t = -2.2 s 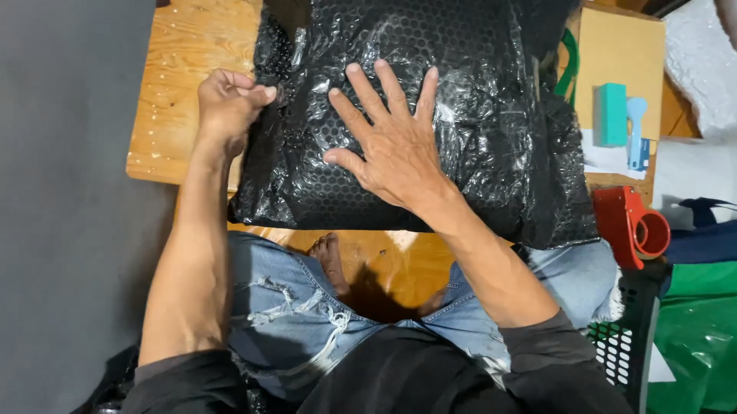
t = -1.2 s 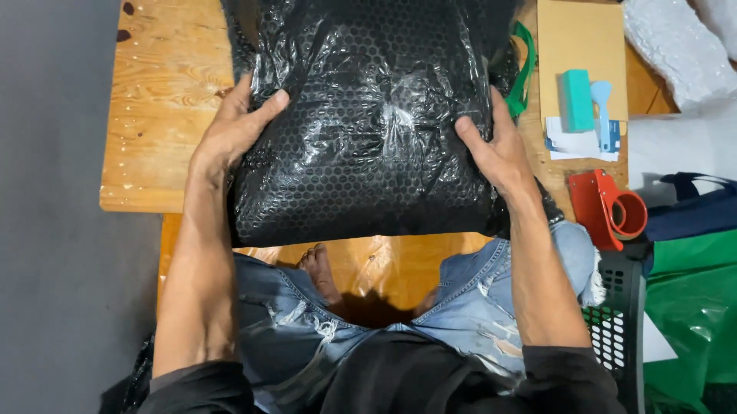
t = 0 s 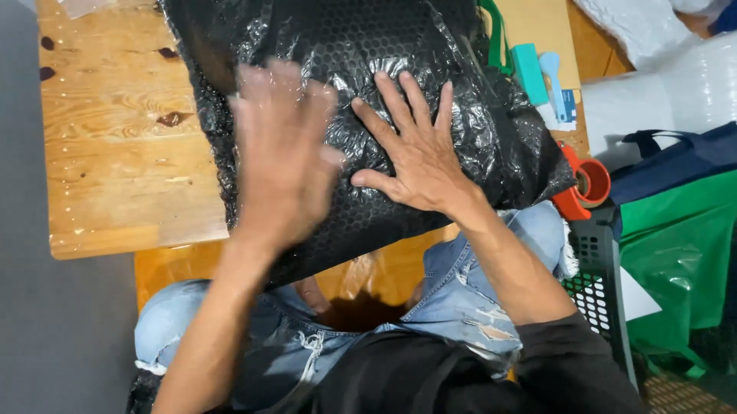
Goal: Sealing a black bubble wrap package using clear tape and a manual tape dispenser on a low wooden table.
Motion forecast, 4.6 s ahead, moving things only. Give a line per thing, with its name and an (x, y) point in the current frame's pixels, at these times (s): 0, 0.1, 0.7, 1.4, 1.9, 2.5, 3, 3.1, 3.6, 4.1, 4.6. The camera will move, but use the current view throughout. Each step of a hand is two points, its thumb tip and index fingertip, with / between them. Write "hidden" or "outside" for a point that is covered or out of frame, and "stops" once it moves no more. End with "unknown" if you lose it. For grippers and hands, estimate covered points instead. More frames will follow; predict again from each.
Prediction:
red tape dispenser: (582, 184) (582, 184) (565, 174) (633, 178) (464, 249) (421, 283) (403, 290) (401, 298) (399, 298) (417, 285) (612, 181)
left hand: (338, 140)/(326, 92) (382, 183)/(362, 116) (375, 184)/(355, 118) (352, 176)/(292, 109) (358, 233)/(313, 165) (357, 257)/(358, 224) (361, 255)/(345, 229) (352, 254)/(336, 225) (350, 256)/(325, 228) (443, 326)/(447, 318) (421, 310)/(397, 257)
right hand: (352, 181)/(359, 103) (371, 175)/(372, 95) (564, 152)/(583, 176) (616, 196)/(643, 201) (464, 275)/(463, 264) (422, 311)/(429, 304) (391, 341)/(418, 315) (394, 337)/(408, 315) (395, 334)/(401, 312) (424, 332)/(429, 321) (575, 196)/(604, 186)

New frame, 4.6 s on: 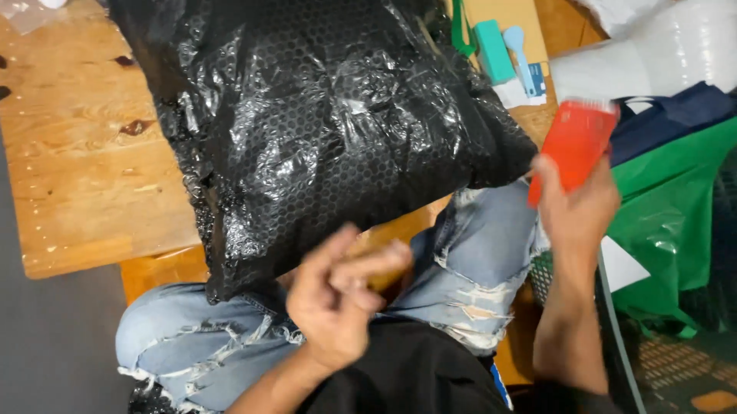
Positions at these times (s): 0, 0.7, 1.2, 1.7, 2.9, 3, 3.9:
black bubble wrap package: (322, 92) (322, 92) (322, 92) (308, 89) (301, 92) stops
red tape dispenser: (573, 147) (536, 137) stops
strip of clear tape: hidden (375, 192) (342, 192) (378, 147) (190, 119) (197, 126) (199, 126)
left hand: (381, 289)/(350, 238) (248, 194)/(314, 155) (288, 258)/(294, 171) (161, 120)/(175, 122) (187, 137)/(181, 139) (208, 144)/(209, 141) (216, 143)/(185, 128)
right hand: (540, 165)/(567, 152) (449, 178)/(445, 159) (382, 203)/(381, 206) (409, 158)/(413, 142) (206, 122)/(207, 103) (203, 123)/(205, 105) (198, 123)/(200, 101)

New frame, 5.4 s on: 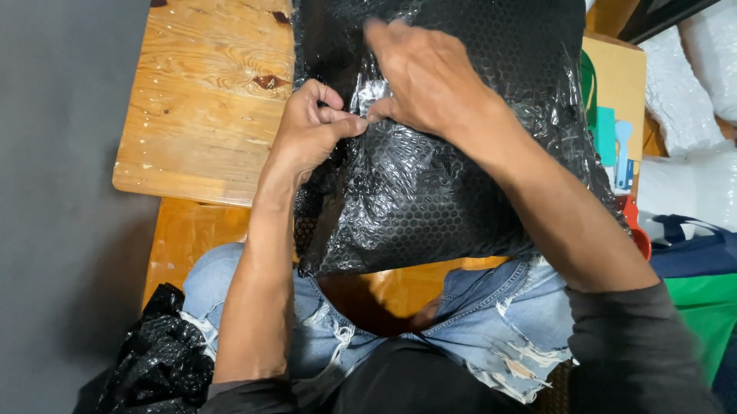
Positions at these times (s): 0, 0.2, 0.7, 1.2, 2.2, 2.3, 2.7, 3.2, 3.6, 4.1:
right hand: (378, 112)/(382, 56) (370, 132)/(369, 96) (357, 183)/(380, 121) (379, 92)/(402, 1) (386, 82)/outside (381, 105)/(416, 4) (369, 110)/(406, 23) (367, 165)/(375, 96) (358, 190)/(379, 124) (419, 152)/(466, 89)

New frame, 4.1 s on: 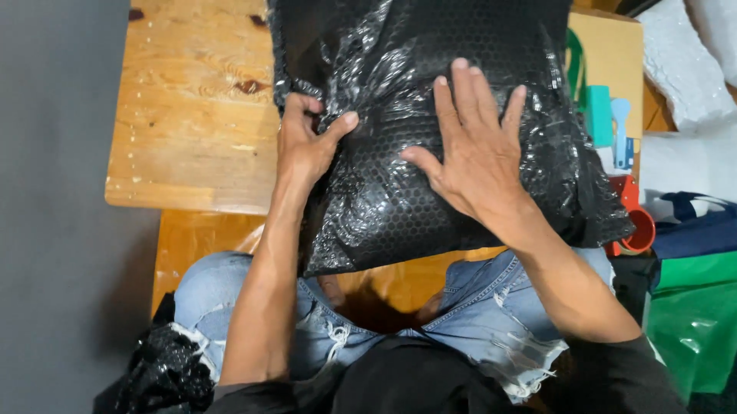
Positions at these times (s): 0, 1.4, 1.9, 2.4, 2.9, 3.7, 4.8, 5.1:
black bubble wrap package: (432, 109) (453, 95) (438, 99) (446, 103) (441, 98) (427, 89) (409, 84) (408, 85)
left hand: (349, 120)/(319, 110) (409, 152)/(381, 88) (406, 156)/(376, 90) (390, 143)/(345, 79) (387, 143)/(346, 86) (418, 184)/(359, 148) (320, 141)/(233, 62) (363, 171)/(306, 74)
right hand: (403, 149)/(446, 81) (505, 135)/(554, 85) (513, 132)/(527, 104) (504, 148)/(551, 105) (493, 151)/(521, 102) (488, 182)/(526, 112) (440, 133)/(500, 54) (435, 164)/(481, 104)

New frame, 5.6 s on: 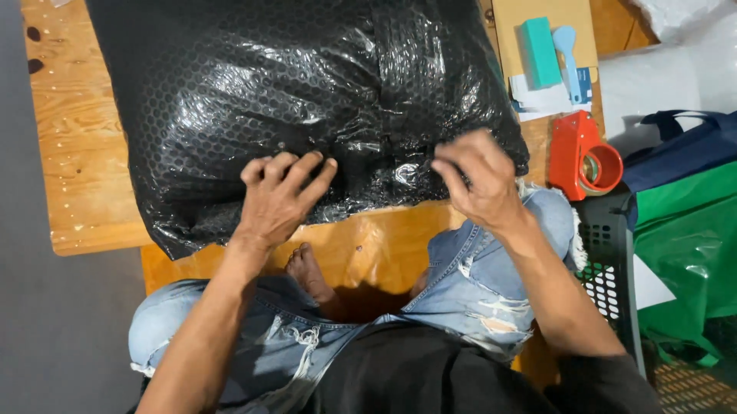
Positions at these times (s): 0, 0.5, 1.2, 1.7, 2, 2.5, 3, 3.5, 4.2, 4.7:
black bubble wrap package: (305, 86) (303, 83) (299, 86) (298, 84) (298, 85) (301, 81) (310, 81) (306, 78) (305, 72) (315, 75)
left hand: (311, 174)/(332, 164) (331, 164)/(338, 154) (357, 159)/(360, 154) (369, 157)/(364, 154) (385, 154)/(364, 151) (381, 161)/(366, 141) (370, 168)/(371, 148) (307, 189)/(302, 169) (237, 220)/(233, 218) (186, 209)/(118, 192)
right hand: (430, 166)/(433, 150) (381, 151)/(409, 168) (381, 148)/(392, 161) (381, 181)/(383, 158) (372, 216)/(385, 174) (390, 200)/(391, 199) (383, 162)/(383, 144) (380, 174)/(382, 152) (349, 179)/(348, 149) (347, 176)/(347, 143)

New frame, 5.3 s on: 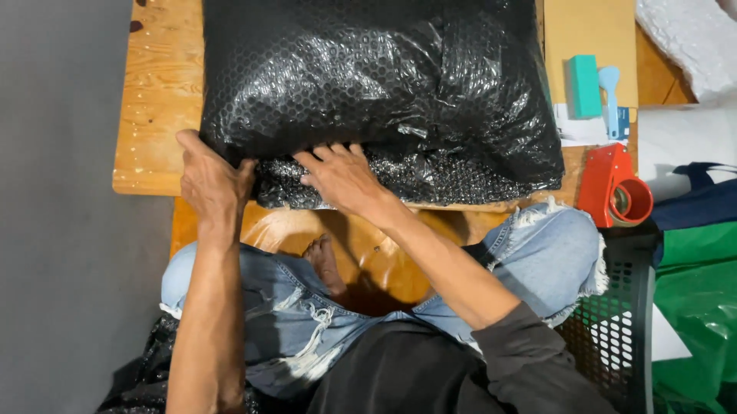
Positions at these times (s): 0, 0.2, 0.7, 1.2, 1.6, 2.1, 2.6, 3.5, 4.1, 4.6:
black bubble wrap package: (374, 71) (374, 72) (381, 76) (372, 79) (364, 81) (384, 94) stops
red tape dispenser: (611, 186) (611, 186) (611, 186) (611, 186) (603, 180) (553, 239) (424, 277) (420, 293) (422, 285) (422, 268)
left hand: (248, 163)/(197, 135) (262, 169)/(184, 125) (265, 159)/(214, 146) (261, 163)/(209, 145) (266, 164)/(200, 135) (378, 235)/(396, 224) (402, 232)/(408, 223) (379, 219)/(377, 208) (380, 213)/(375, 196) (444, 290)/(455, 265)
right hand: (305, 180)/(299, 158) (315, 187)/(308, 161) (398, 173)/(410, 155) (451, 188)/(456, 183) (578, 188)/(610, 206) (564, 257)/(560, 257) (429, 289)/(437, 302) (407, 320)/(424, 315) (414, 308)/(420, 295) (430, 304)/(434, 303)

